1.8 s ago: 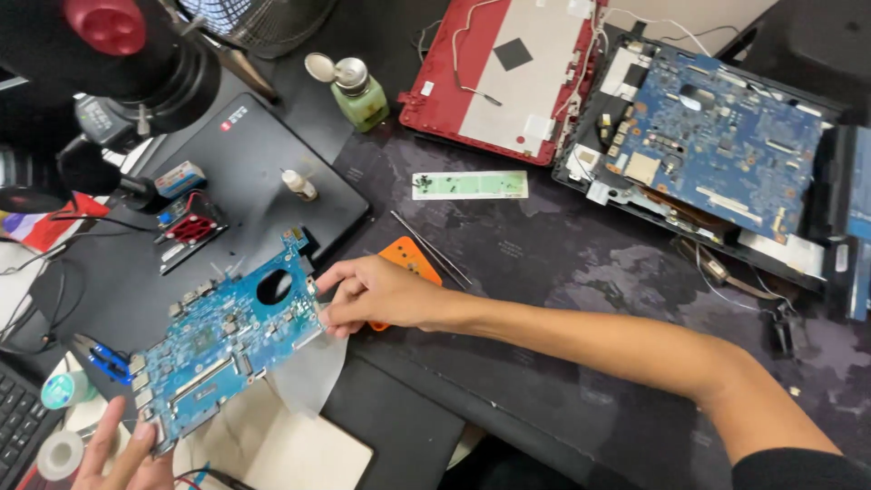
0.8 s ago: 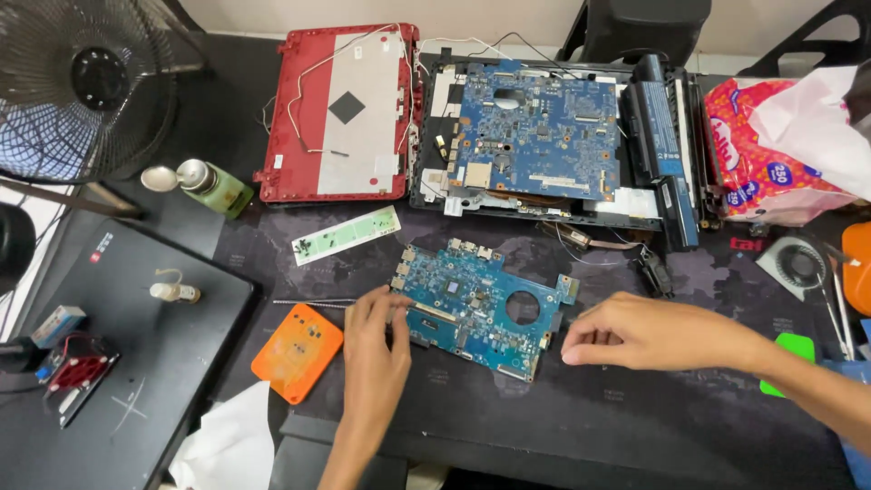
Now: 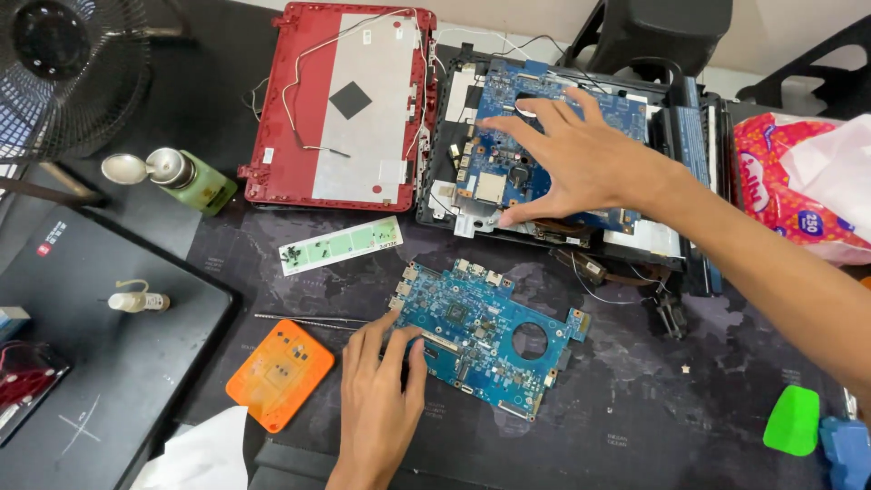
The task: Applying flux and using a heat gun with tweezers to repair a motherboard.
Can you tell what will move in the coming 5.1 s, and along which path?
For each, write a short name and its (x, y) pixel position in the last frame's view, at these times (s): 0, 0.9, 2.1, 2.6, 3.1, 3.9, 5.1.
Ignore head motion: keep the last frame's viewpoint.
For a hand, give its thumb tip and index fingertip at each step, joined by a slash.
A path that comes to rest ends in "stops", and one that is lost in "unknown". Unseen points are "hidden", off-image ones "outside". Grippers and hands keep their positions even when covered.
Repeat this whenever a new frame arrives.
large dark blue motherboard: (554, 143) (379, 341) outside outside outside outside outside
orange square pad: (280, 376) (280, 376) (280, 376) (280, 376) (296, 368) (220, 486) outside
small red and black electronic module: (27, 377) (27, 377) (27, 377) (27, 377) (27, 377) (27, 377) (76, 400)
left hand: (419, 347)/(413, 333) (172, 438)/(193, 388) outside outside outside outside outside
right hand: (508, 233)/(490, 122) outside/(252, 433) outside (275, 446)/(197, 381) (326, 401)/(257, 351) outside/(163, 484) (3, 456)/outside

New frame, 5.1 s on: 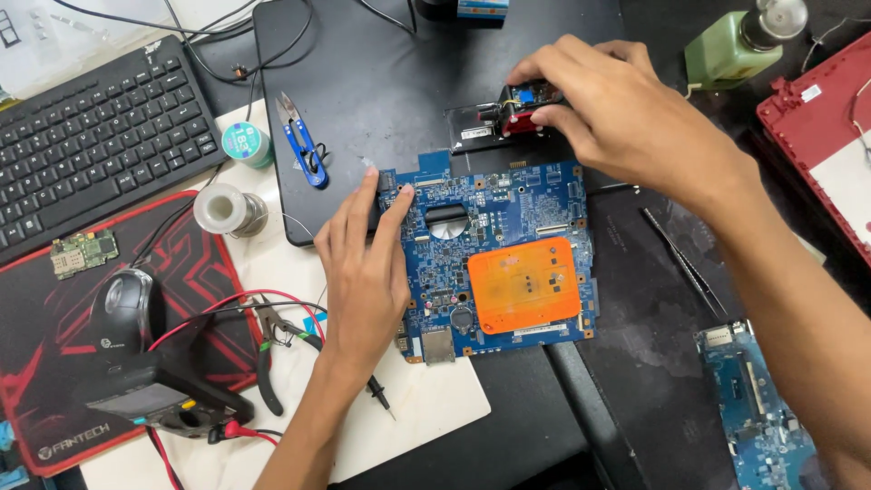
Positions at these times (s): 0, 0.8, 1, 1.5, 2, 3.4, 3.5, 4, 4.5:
small red and black electronic module: (521, 112) (513, 132) (511, 132) (511, 132) (508, 137) stops
small flux bottle with white cap: (629, 97) (629, 97) (629, 97) (629, 97) (629, 97) (629, 97) (629, 97) (629, 97) (575, 169)
left hand: (395, 238)/(406, 193) (402, 237)/(406, 191) (418, 239)/(406, 191) (408, 238)/(395, 190) (407, 238)/(399, 191) (459, 185)/(448, 144) (471, 171)/(462, 135) (472, 160)/(466, 139) (470, 155)/(465, 137)
right hand: (535, 119)/(518, 82) (528, 145)/(510, 104) (527, 147)/(509, 106) (529, 147)/(511, 107) (527, 152)/(508, 113) (568, 157)/(563, 112) (603, 150)/(604, 130) (612, 137)/(643, 109) (570, 197)/(586, 156)

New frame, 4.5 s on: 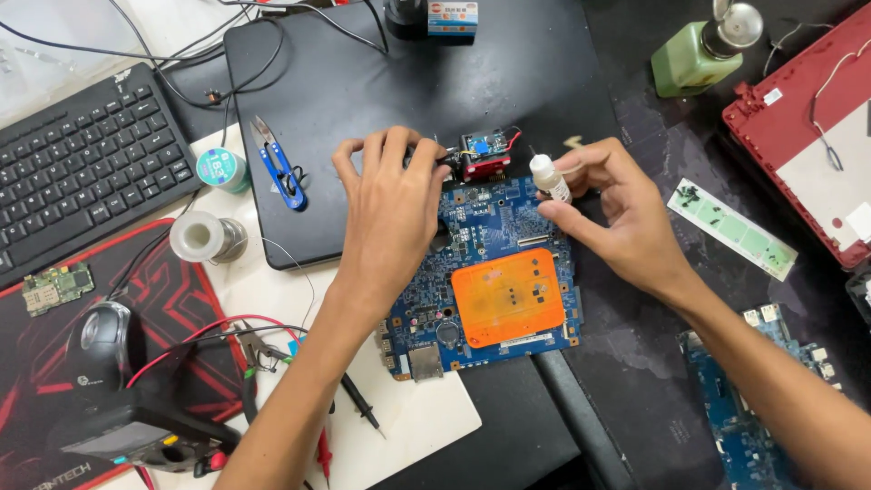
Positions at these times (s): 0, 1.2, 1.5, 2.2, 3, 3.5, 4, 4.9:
left hand: (446, 170)/(440, 152) (446, 171)/(437, 164) stops
right hand: (547, 208)/(561, 167) (542, 192)/(545, 173) (539, 197)/(543, 176) stops

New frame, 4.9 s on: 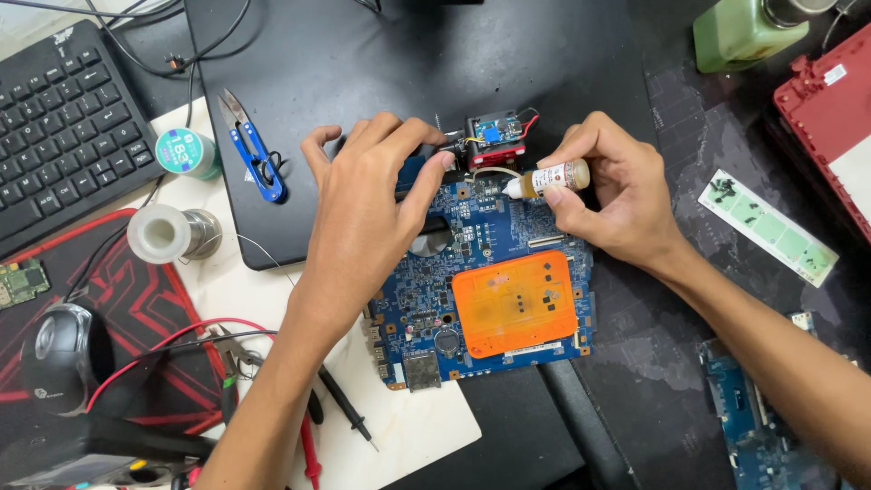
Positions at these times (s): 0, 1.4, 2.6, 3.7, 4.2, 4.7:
small flux bottle with white cap: (550, 180) (621, 96) (599, 103) stops
left hand: (446, 156)/(439, 153) (509, 170)/(468, 118) (500, 169)/(470, 92) outside outside outside
right hand: (548, 191)/(556, 170) (603, 120)/(630, 94) (584, 141)/(618, 73) (678, 270)/(682, 270) (653, 268)/(653, 257) (663, 266)/(663, 253)

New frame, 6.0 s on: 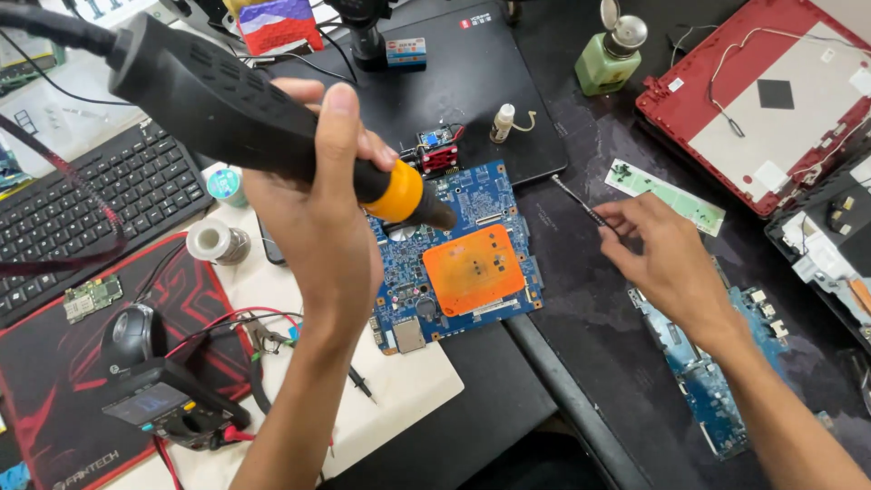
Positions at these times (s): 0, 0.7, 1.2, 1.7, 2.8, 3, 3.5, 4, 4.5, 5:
black heat gun with yellow collar: (265, 129) (262, 105) (257, 113) (265, 116) (263, 121) (262, 125) (269, 124) (273, 120) (277, 123) (282, 123)
metal tweezers: (591, 212) (551, 176) (537, 160) (565, 216) (556, 258) (571, 242) (562, 235) stops
left hand: (344, 104)/(328, 103) (335, 91)/(327, 103) (320, 95)/(304, 107) (332, 106)/(318, 117) (332, 106)/(314, 112) (334, 109)/(315, 115) (345, 105)/(329, 113) (347, 99)/(329, 109) (351, 102)/(332, 110) (355, 107)/(336, 110)
right hand: (603, 239)/(603, 215) (543, 211)/(532, 193) (538, 200)/(526, 182) (547, 245)/(558, 223) (540, 273)/(537, 256) (558, 250)/(549, 236) (555, 250)/(550, 227) (549, 263)/(541, 241) (553, 263)/(542, 238) (554, 258)/(554, 237)

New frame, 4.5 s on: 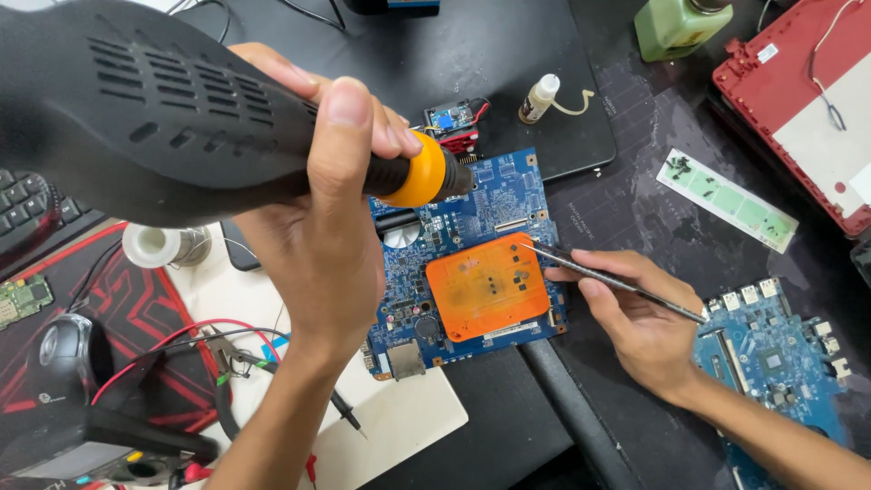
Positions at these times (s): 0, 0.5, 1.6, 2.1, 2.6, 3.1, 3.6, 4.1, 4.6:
black heat gun with yellow collar: (231, 133) (240, 132) (236, 134) (234, 132) (233, 130) (237, 128) (215, 125) (229, 127) (231, 124)
right hand: (589, 284)/(580, 253) (592, 278)/(594, 253) (572, 289)/(588, 271) (571, 286)/(586, 269) (576, 278)/(586, 261) (584, 274)/(596, 255) (577, 280)/(590, 260) stops

